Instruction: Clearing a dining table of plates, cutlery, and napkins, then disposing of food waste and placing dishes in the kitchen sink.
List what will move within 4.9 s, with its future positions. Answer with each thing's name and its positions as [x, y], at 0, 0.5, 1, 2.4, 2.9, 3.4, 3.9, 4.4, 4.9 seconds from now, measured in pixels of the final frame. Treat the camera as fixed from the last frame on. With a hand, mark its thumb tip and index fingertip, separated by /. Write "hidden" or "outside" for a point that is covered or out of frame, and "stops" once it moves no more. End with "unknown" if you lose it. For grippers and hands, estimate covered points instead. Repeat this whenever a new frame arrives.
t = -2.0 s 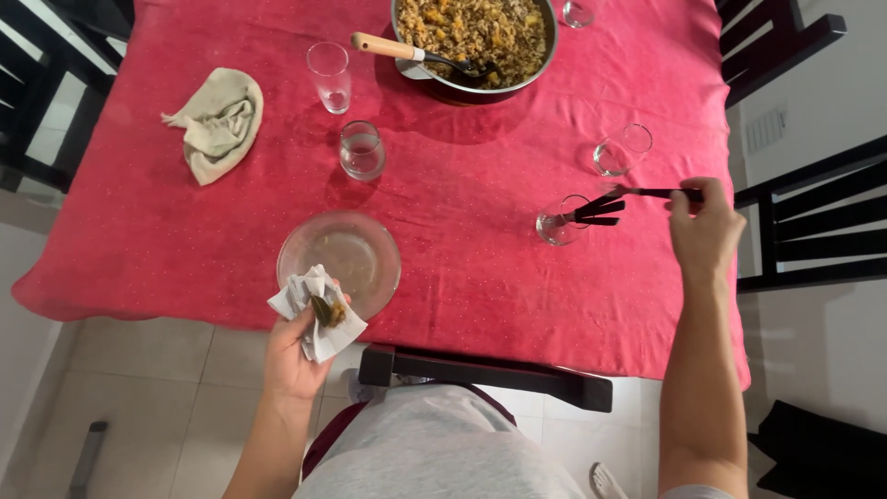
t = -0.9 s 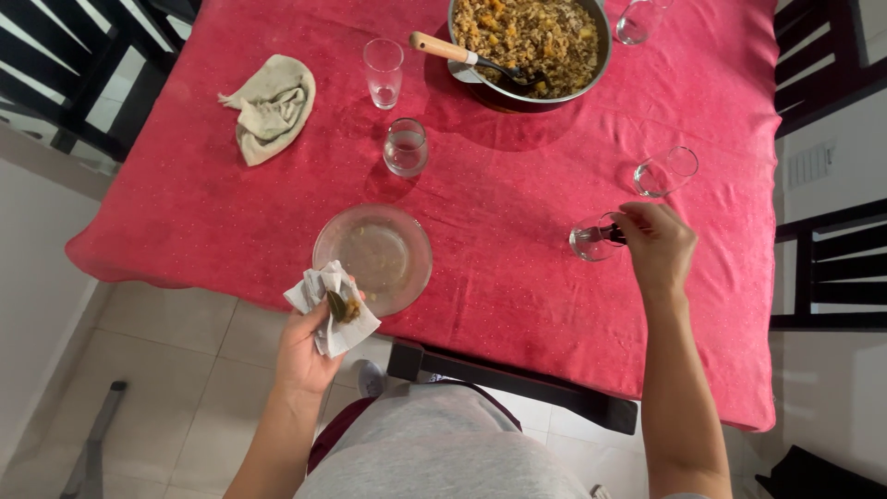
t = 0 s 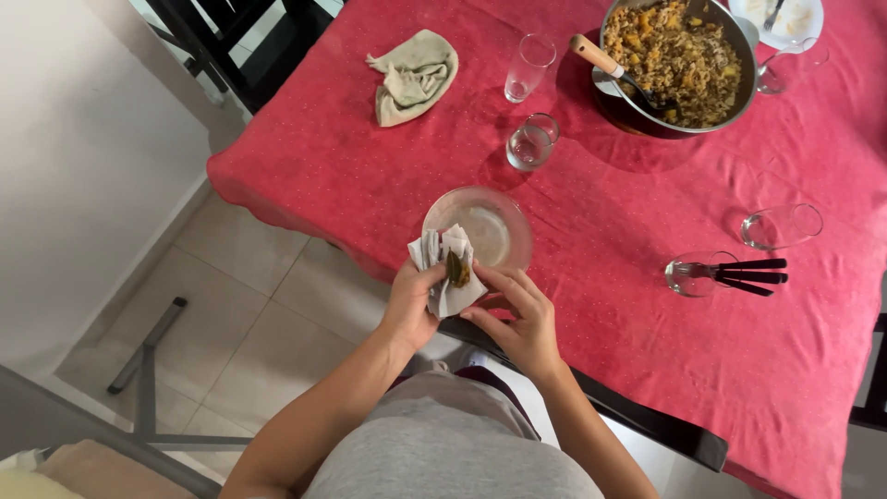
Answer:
white paper napkin with food scraps: [449, 270] [430, 269] [397, 274] outside outside outside outside outside outside
black wooden chair: [243, 39] [243, 39] [243, 39] [243, 39] [243, 39] outside outside outside outside
left hand: [454, 262]/[448, 242] [436, 260]/[430, 244] [411, 255]/[413, 252] outside outside outside outside outside outside
right hand: [464, 310]/[478, 269] [439, 314]/[447, 278] [410, 322]/[405, 300] outside outside outside outside outside outside

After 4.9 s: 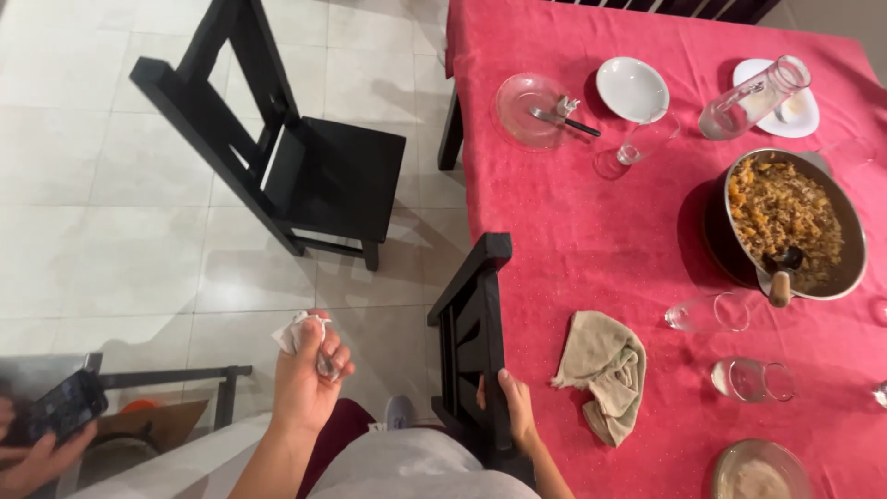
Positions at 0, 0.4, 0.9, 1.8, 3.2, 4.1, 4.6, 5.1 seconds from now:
white paper napkin with food scraps: [305, 337] [332, 242] [273, 164] [153, 200] [221, 88] [148, 70] outside outside
black wooden chair: [475, 353] [456, 323] [417, 227] hidden hidden hidden hidden hidden
black wooden chair: [284, 155] [284, 155] [284, 155] [291, 140] [435, 134] outside hidden hidden
left hand: [311, 322]/[322, 321] [340, 221]/[349, 229] [276, 131]/[287, 143] [129, 161]/[147, 163] [218, 42]/[229, 54] [110, 23]/[131, 34] outside outside
right hand: [503, 369]/[480, 398] [473, 382]/[469, 399] unknown

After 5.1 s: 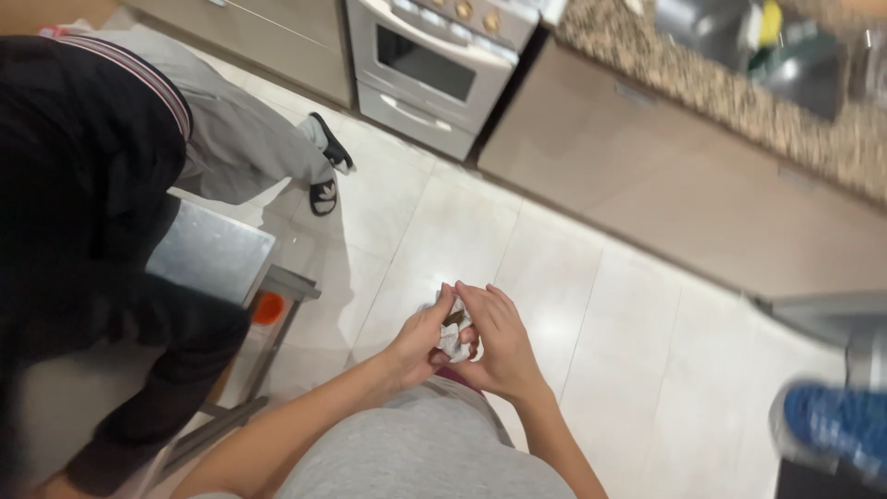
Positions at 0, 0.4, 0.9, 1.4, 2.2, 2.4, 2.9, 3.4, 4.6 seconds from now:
white paper napkin with food scraps: [456, 333] [435, 162] outside outside outside outside hidden hidden hidden
left hand: [445, 278]/[472, 311] [406, 113]/[445, 129] outside [221, 31]/[223, 26] outside outside outside outside [563, 122]/[562, 157]
right hand: [434, 356]/[457, 287] [426, 170]/[419, 108] outside outside [270, 15]/[267, 22] [300, 3]/[297, 11] [445, 18]/[436, 20] outside [517, 92]/[508, 87]

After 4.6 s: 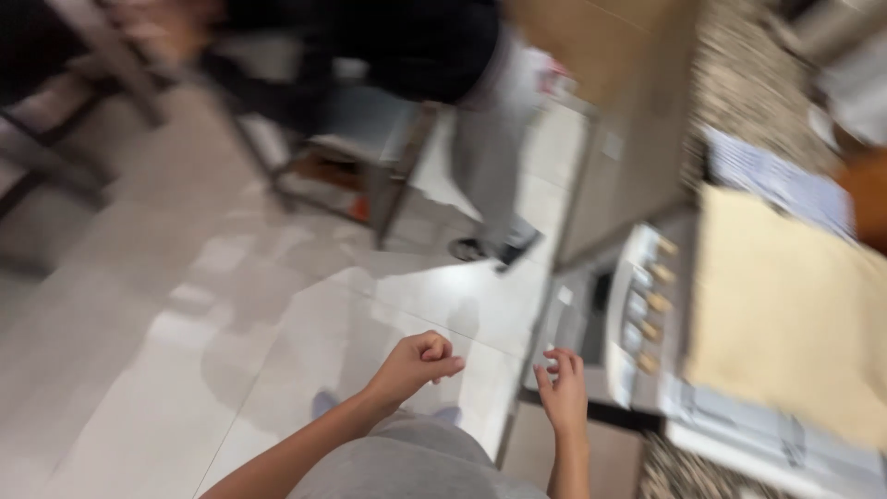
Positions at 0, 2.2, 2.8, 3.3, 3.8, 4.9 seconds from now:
right hand: [540, 369]/[545, 359] outside outside outside outside outside

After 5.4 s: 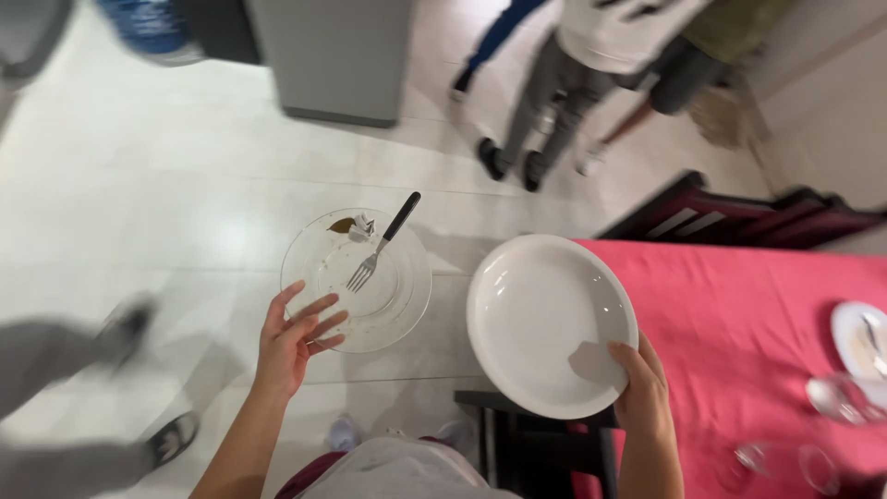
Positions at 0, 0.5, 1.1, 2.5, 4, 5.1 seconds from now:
white bowl: [552, 326] [354, 260] [40, 197] outside hidden hidden
clear glass plate: [356, 280] [158, 332] outside outside hidden hidden
black-handled fork: [383, 243] [166, 277] outside outside hidden hidden
small crumpled napkin scrap: [362, 227] [149, 270] outside outside hidden hidden
left hand: [315, 319]/[306, 285] [122, 392]/[98, 357] outside outside unknown
right hand: [615, 345]/[602, 327] [401, 243]/[392, 247] [36, 137]/[45, 141] outside unknown

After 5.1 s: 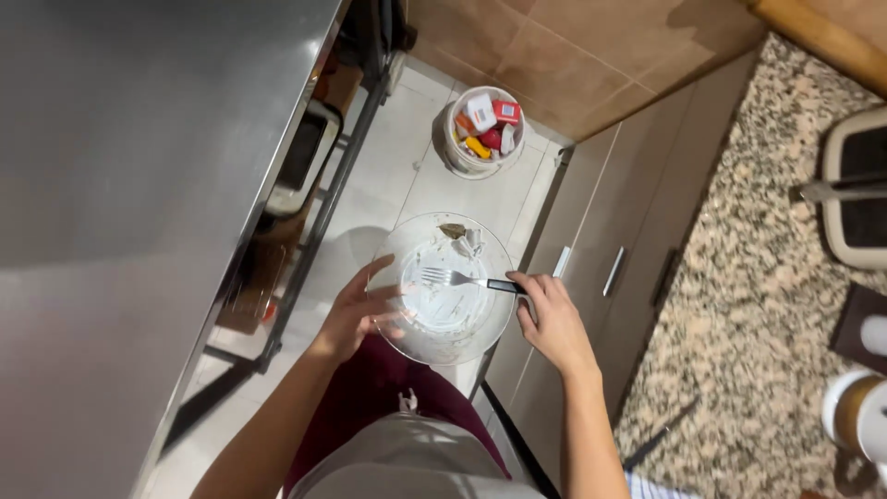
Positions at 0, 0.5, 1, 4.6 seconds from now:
clear glass plate: [443, 288] [483, 165] [494, 144] hidden
black-handled fork: [475, 281] [510, 155] [528, 133] hidden
small crumpled napkin scrap: [470, 243] [502, 162] [500, 116] [500, 116]
left hand: [385, 288]/[392, 266] [445, 166]/[446, 140] [469, 148]/[462, 135] unknown
right hand: [519, 303]/[507, 275] [528, 169]/[527, 158] [536, 139]/[535, 135] [553, 161]/[560, 158]

